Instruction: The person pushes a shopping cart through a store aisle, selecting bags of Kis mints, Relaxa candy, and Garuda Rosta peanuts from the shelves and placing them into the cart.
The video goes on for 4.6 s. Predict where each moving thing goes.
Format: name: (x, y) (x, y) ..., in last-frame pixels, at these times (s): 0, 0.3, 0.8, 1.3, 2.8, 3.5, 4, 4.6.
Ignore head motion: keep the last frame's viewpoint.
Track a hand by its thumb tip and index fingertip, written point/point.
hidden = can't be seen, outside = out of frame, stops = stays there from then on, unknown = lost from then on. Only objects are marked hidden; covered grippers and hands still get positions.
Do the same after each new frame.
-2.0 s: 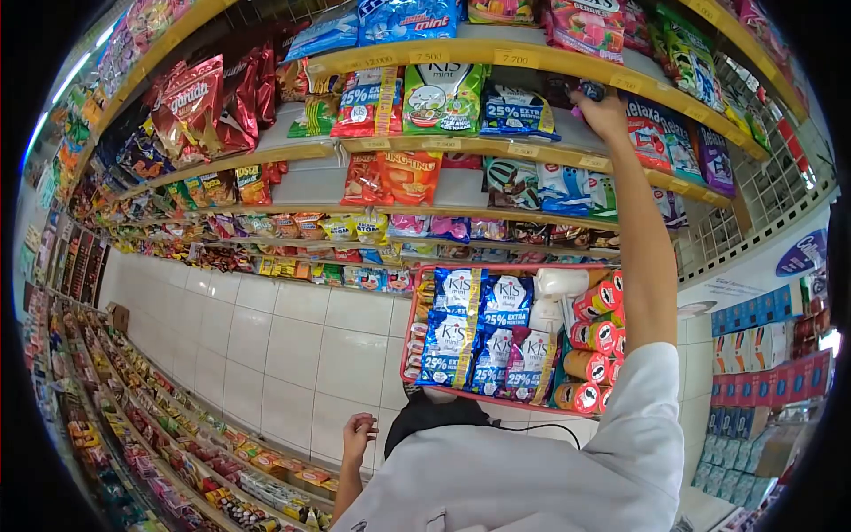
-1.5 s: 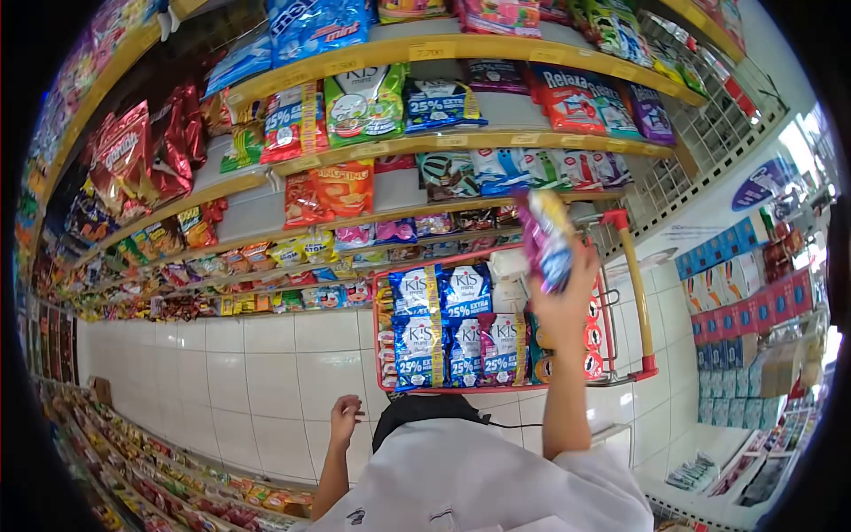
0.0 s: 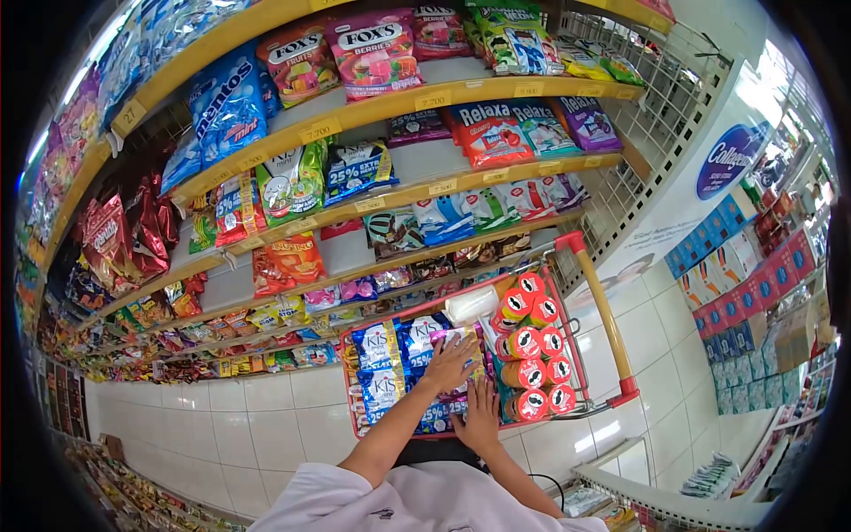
purple Kis mint bag: (418, 128) (418, 128) (418, 128) (431, 127) (425, 151) stops
left hand: (477, 363)/(477, 339) (478, 365)/(476, 339) (463, 185)/(457, 178) (424, 132)/(421, 124) (447, 217)/(446, 191) (492, 398)/(490, 372) (486, 403)/(482, 371) (422, 395)/(408, 376)
right hand: (453, 416)/(473, 384) (457, 418)/(474, 385) (479, 435)/(480, 433) (480, 432)/(483, 429) (479, 433)/(481, 428) (478, 433)/(479, 429) (473, 436)/(474, 433) (478, 406)/(478, 400)

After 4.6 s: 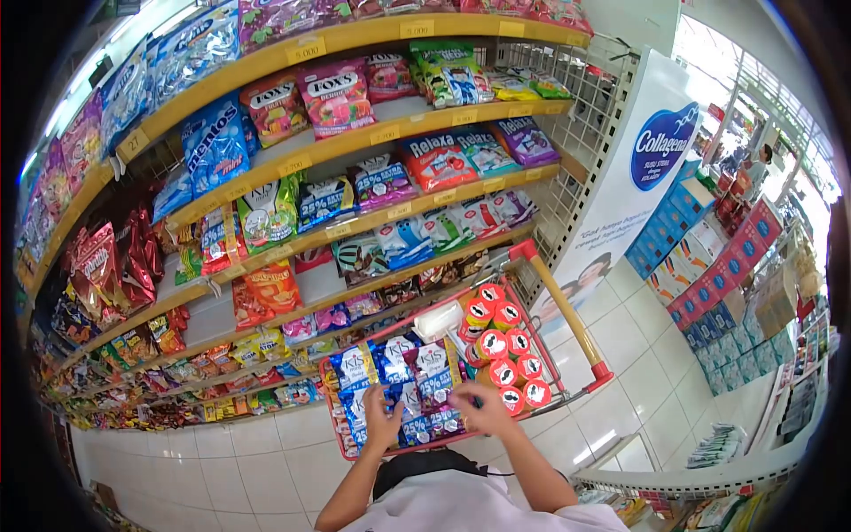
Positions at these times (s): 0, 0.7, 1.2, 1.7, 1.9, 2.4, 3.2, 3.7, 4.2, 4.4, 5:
red and blue Relaxa candy bag: (439, 161) (439, 161) (430, 159) (503, 208) (514, 314) (517, 367) (516, 372) (522, 375) (494, 390) (478, 387) (480, 386)

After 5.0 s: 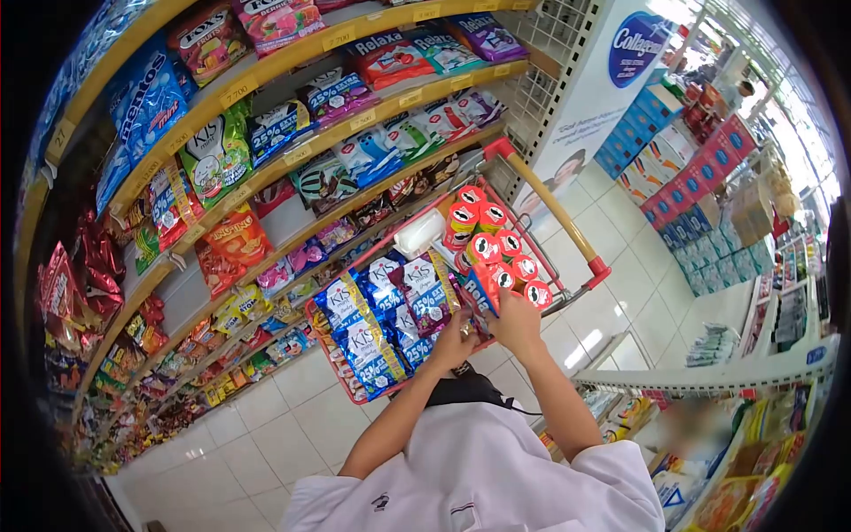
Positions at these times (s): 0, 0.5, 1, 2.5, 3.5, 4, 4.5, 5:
red and blue Relaxa candy bag: (480, 295) (480, 294) (474, 300) (491, 314) stops
red and blue Relaxa candy bag: (390, 59) (390, 59) (390, 59) (383, 64) (451, 242) (456, 246) (447, 255) (463, 266)
left hand: (476, 331)/(466, 302) (469, 344)/(470, 334) (473, 334)/(469, 322) (408, 424)/(405, 422) (413, 255)/(408, 244) (439, 274)/(425, 256) (457, 289)/(432, 257) (465, 303)/(442, 256)
right hand: (495, 310)/(504, 297) (496, 309)/(501, 278) (489, 311)/(492, 285) (387, 64)/(406, 49) (461, 282)/(464, 247) (470, 248)/(467, 234) (465, 256)/(460, 244) (481, 270)/(491, 261)

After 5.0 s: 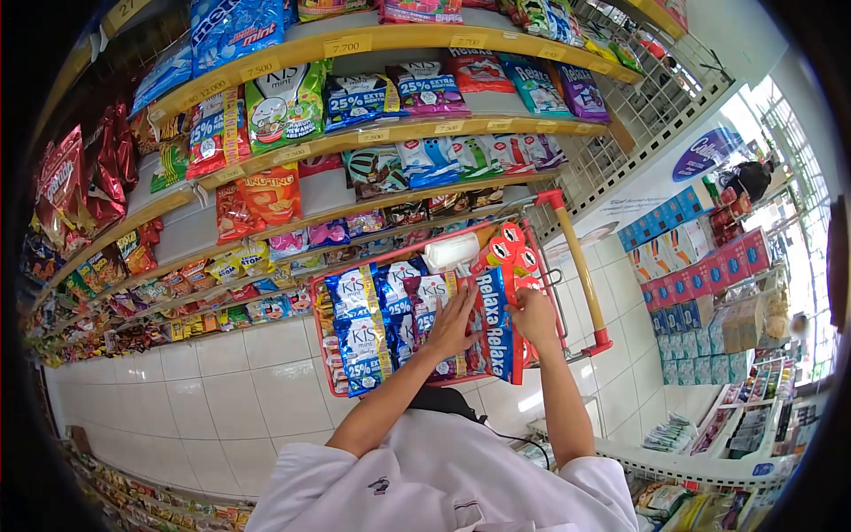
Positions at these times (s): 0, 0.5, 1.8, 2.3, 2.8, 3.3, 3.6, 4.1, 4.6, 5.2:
red and blue Relaxa candy bag: (479, 70) (479, 70) (472, 73) (477, 78) (494, 72) (456, 213) (389, 312) (427, 271) (442, 250) (468, 274)
left hand: (478, 334)/(473, 285) (496, 320)/(481, 280) (387, 406)/(377, 398) (385, 472)/(380, 471) (371, 471)/(363, 464) (435, 328)/(428, 306) (415, 335)/(405, 321) (447, 296)/(431, 279) (438, 255)/(418, 246) (472, 288)/(459, 275)
right hand: (506, 310)/(517, 305) (501, 321)/(517, 296) (465, 83)/(483, 58) (472, 86)/(479, 79) (531, 79)/(533, 74) (528, 229)/(523, 210) (449, 369)/(437, 349) (478, 266)/(471, 256) (484, 227)/(481, 219) (502, 260)/(502, 235)

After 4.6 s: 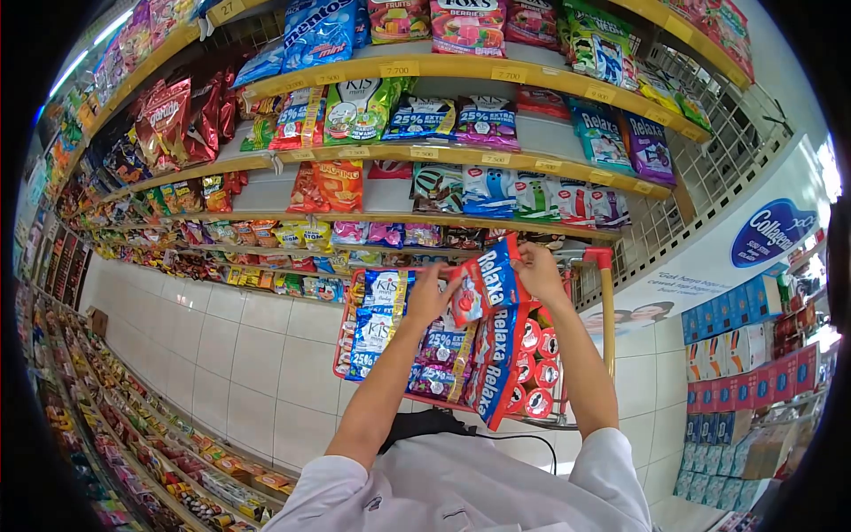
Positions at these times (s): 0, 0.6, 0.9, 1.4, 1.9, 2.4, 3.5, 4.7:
red shopping cart with yellow handle: (459, 339) (459, 339) (459, 339) (459, 339) (459, 339) (457, 343) (420, 356) (296, 376)
red and blue Relaxa candy bag: (484, 282) (503, 308) (500, 310) (500, 312) (284, 300) stops
left hand: (460, 277)/(446, 264) (487, 320)/(482, 305) (502, 321)/(483, 297) (506, 334)/(492, 300) (414, 333)/(401, 317) (335, 360)/(334, 356) (314, 393)/(318, 389) (228, 421)/(233, 420)
right hand: (511, 262)/(511, 255) (518, 299)/(528, 276) (516, 295)/(521, 285) (520, 306)/(522, 295) (560, 333)/(571, 321) (603, 390)/(600, 404) (585, 401)/(592, 408) (395, 427)/(426, 426)

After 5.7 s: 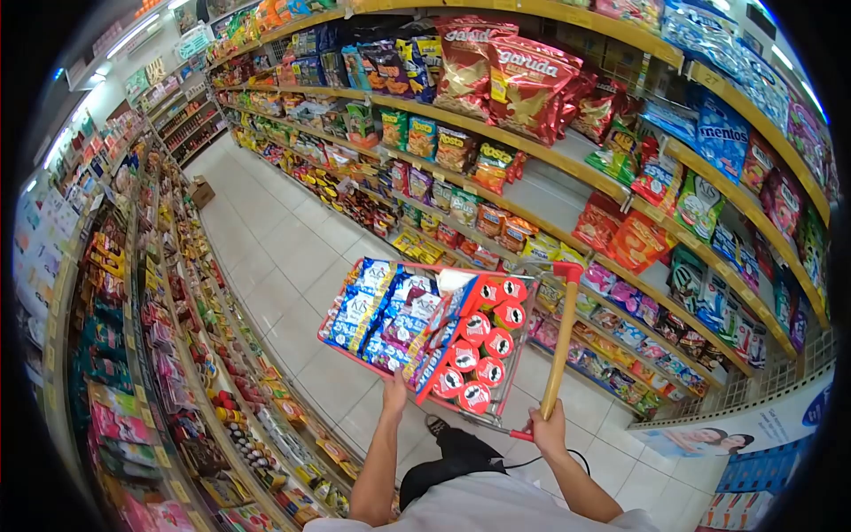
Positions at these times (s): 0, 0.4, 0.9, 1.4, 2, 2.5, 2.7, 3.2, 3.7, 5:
red shopping cart with yellow handle: (428, 335) (410, 315) (383, 287) (355, 258) (355, 246) (356, 238) (354, 236) (350, 217) (347, 212) (355, 211)
left hand: (396, 369)/(398, 372) (383, 337)/(386, 349) (356, 309)/(362, 326) (329, 272)/(337, 292) (315, 252)/(324, 276) (280, 242)/(281, 254) (284, 230)/(288, 239) (295, 218)/(294, 234) (299, 212)/(298, 232) (299, 203)/(299, 224)
right hand: (531, 410)/(540, 405) (507, 398)/(522, 390) (463, 367)/(486, 361) (421, 336)/(433, 327) (399, 308)/(414, 300) (405, 274)/(407, 288) (406, 266)/(408, 283) (393, 254)/(392, 276) (385, 256)/(388, 273) (382, 247)/(388, 265)

